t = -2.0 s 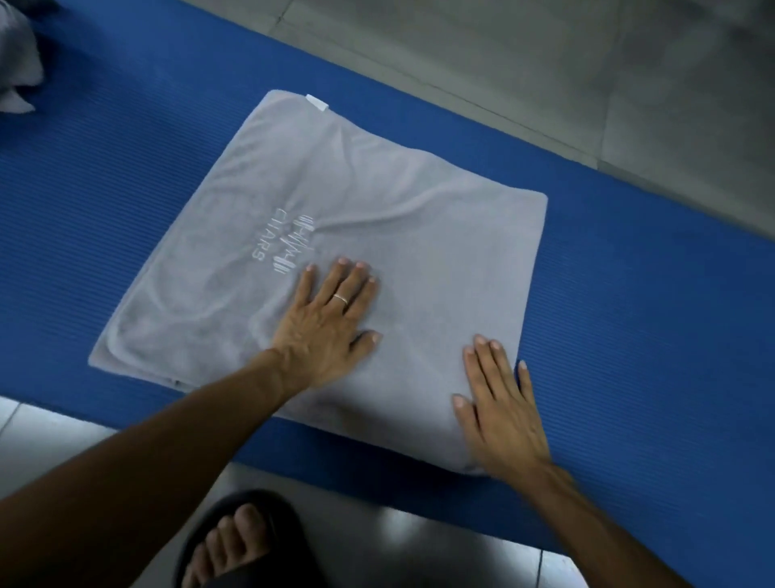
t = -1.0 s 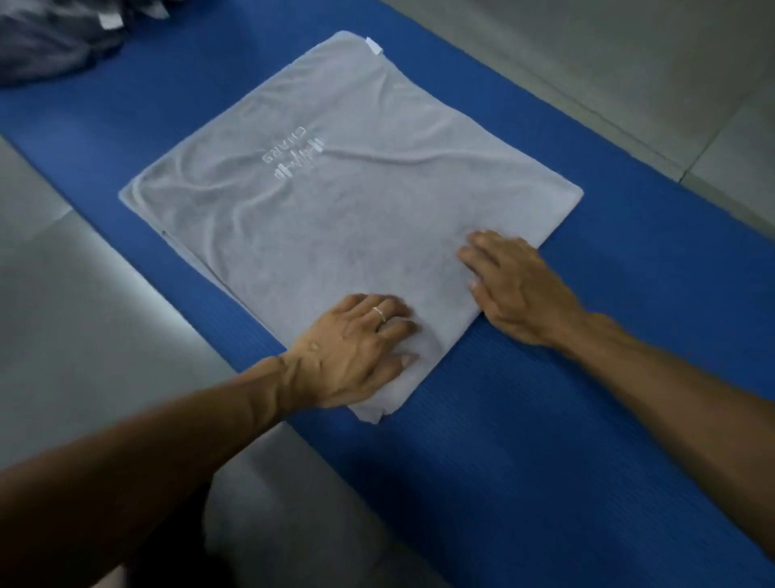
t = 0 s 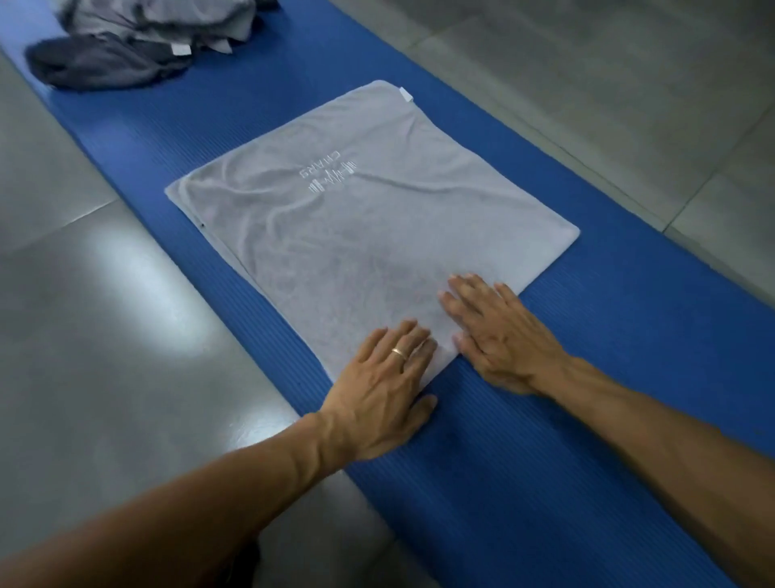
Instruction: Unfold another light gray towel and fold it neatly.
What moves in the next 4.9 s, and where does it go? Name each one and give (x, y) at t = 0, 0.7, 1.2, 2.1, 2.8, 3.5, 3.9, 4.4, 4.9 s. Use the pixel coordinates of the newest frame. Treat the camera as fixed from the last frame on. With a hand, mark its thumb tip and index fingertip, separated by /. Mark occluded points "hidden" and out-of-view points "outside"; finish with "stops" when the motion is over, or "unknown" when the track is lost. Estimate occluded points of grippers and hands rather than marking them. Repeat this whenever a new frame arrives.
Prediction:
light gray towel: (369, 230) (369, 221) (345, 212) (306, 188) (295, 166) (338, 187) (375, 244) (379, 247) (380, 229)
left hand: (435, 398)/(424, 344) (386, 319)/(383, 331) (277, 211)/(281, 219) (286, 160)/(280, 141) (301, 183)/(276, 124) (293, 275)/(312, 245) (316, 321)/(334, 284) (294, 291)/(301, 278) (306, 213)/(309, 216)
right hand: (458, 334)/(443, 294) (529, 292)/(517, 259) (448, 126)/(444, 137) (286, 142)/(290, 128) (385, 133)/(401, 111) (479, 183)/(495, 194) (461, 319)/(481, 298) (415, 340)/(444, 306) (446, 278)/(449, 283)

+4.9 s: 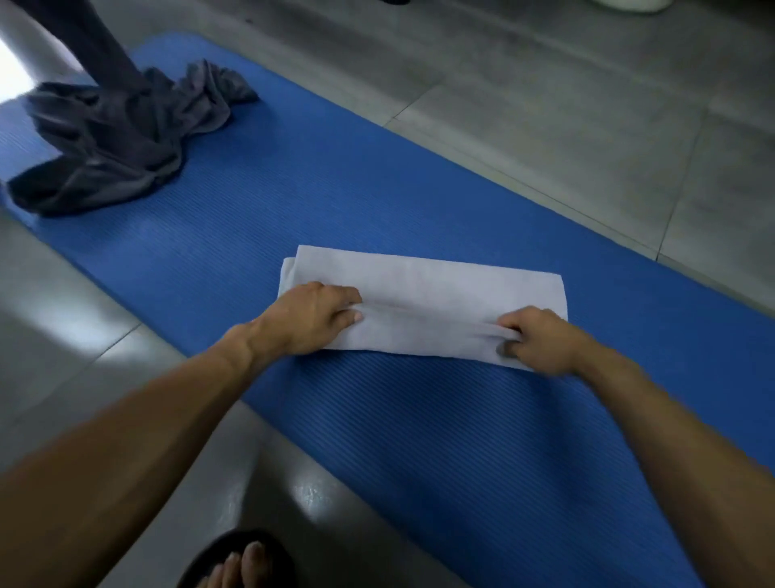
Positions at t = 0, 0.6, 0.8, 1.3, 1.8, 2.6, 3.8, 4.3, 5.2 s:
light gray towel: (426, 309) (424, 295) (425, 295) (427, 300) (427, 300) (403, 300) (470, 314) (480, 320) (451, 284)
left hand: (359, 310)/(357, 310) (358, 252)/(352, 249) (395, 280)/(392, 258) (391, 293)/(376, 252) (343, 278)/(324, 250) (325, 265)/(330, 305) (453, 386)/(472, 351) (451, 405)/(472, 353) (388, 285)/(378, 273)
right hand: (501, 347)/(509, 353) (501, 272)/(492, 261) (466, 275)/(468, 245) (506, 282)/(529, 261) (490, 306)/(516, 282) (333, 323)/(340, 304) (490, 279)/(496, 255) (512, 275)/(512, 243) (467, 289)/(488, 280)

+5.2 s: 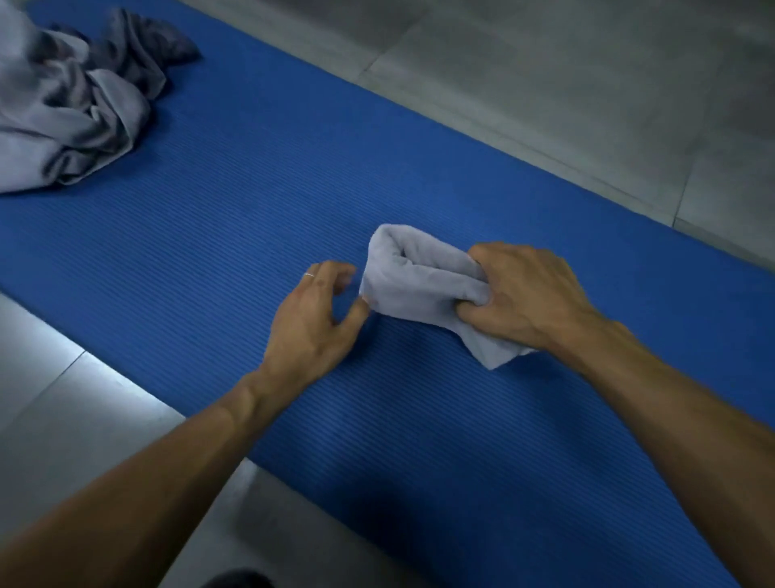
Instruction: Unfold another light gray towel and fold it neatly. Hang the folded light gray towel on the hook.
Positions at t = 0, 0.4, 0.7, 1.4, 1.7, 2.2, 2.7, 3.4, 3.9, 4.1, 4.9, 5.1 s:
light gray towel: (442, 289) (587, 320) hidden hidden hidden hidden hidden hidden hidden hidden hidden hidden
left hand: (367, 293)/(354, 276) (470, 369)/(430, 360) unknown
right hand: (461, 293)/(486, 281) (619, 338)/(687, 327) unknown

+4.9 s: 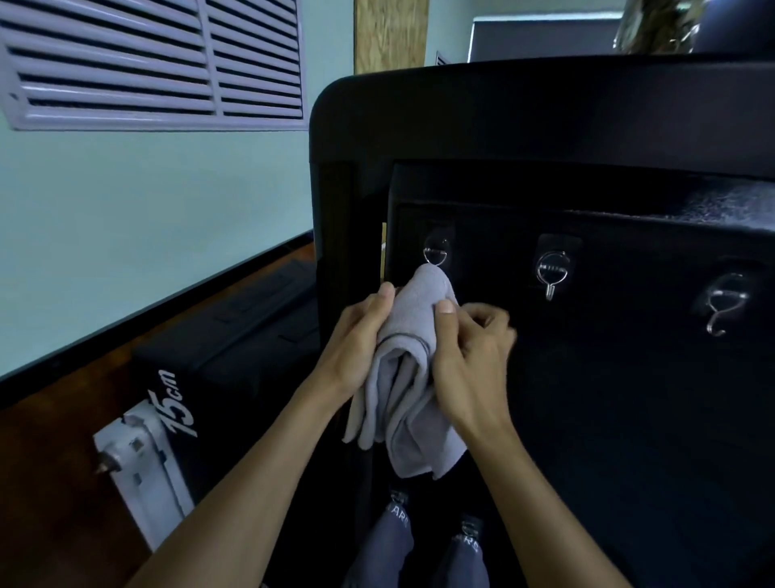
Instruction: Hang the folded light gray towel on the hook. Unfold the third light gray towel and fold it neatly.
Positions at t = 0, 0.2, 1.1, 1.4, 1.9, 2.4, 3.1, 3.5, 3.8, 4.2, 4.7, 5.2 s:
light gray towel: (409, 370) (406, 370) (434, 365) (434, 365) hidden hidden hidden hidden hidden hidden hidden hidden
left hand: (393, 277)/(422, 301) (398, 286)/(438, 303) (285, 499)/(268, 472) outside unknown
right hand: (449, 302)/(427, 329) (446, 302)/(433, 299) (301, 441)/(298, 383) outside unknown

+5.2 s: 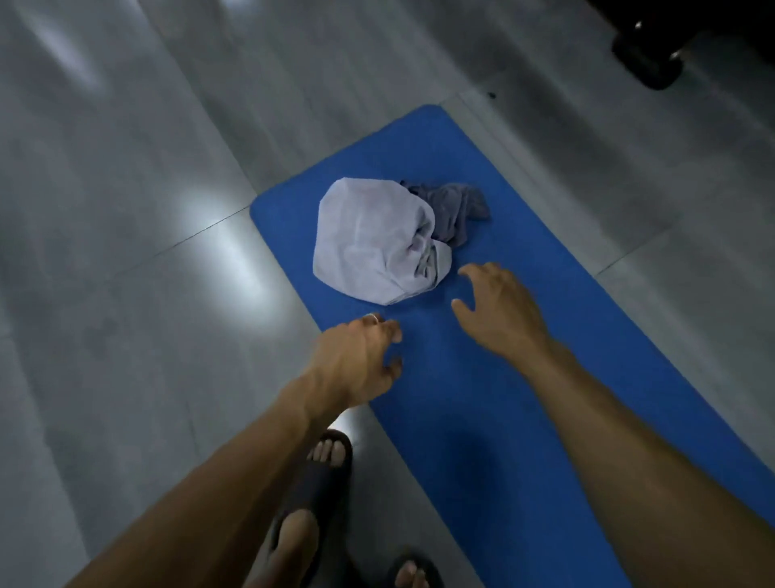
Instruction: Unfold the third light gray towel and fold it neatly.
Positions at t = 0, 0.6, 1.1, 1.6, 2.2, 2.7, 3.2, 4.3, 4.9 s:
light gray towel: (378, 240) (377, 241) (461, 290) (589, 434) (582, 439) (672, 586) (651, 555) outside outside
left hand: (398, 354)/(397, 330) (385, 278)/(387, 273) (531, 284)/(525, 272) (685, 472)/(678, 457) (661, 492)/(666, 476) outside outside outside outside
right hand: (456, 296)/(468, 276) (436, 262)/(436, 273) (592, 306)/(592, 301) outside (727, 549)/(734, 550) outside outside outside outside

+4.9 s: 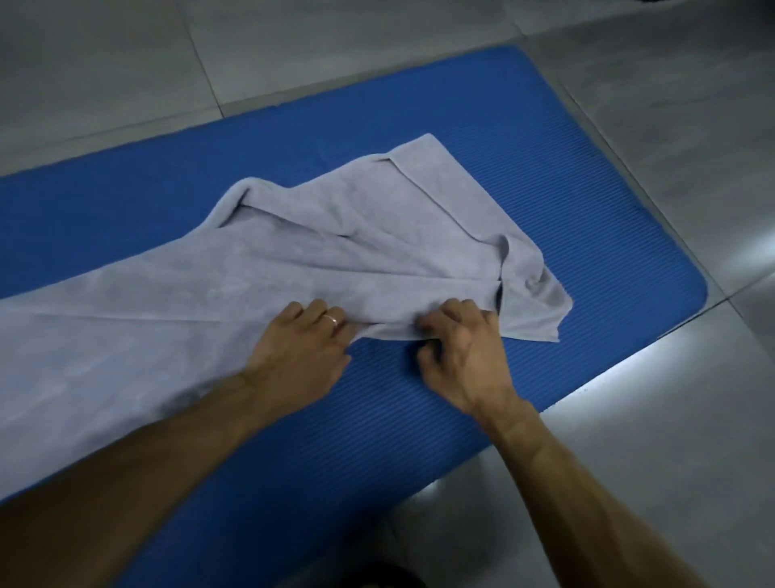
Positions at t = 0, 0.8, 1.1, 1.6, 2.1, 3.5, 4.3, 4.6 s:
light gray towel: (248, 309) (173, 335) (141, 351) (108, 397) (128, 388) (43, 395) outside outside
left hand: (339, 359)/(333, 338) (184, 473)/(197, 431) (143, 424)/(144, 396) (28, 508)/(63, 479) outside outside outside outside
right hand: (428, 345)/(424, 334) (306, 452)/(298, 408) (248, 416)/(244, 386) (166, 439)/(192, 444) (41, 335)/(52, 327) outside outside outside

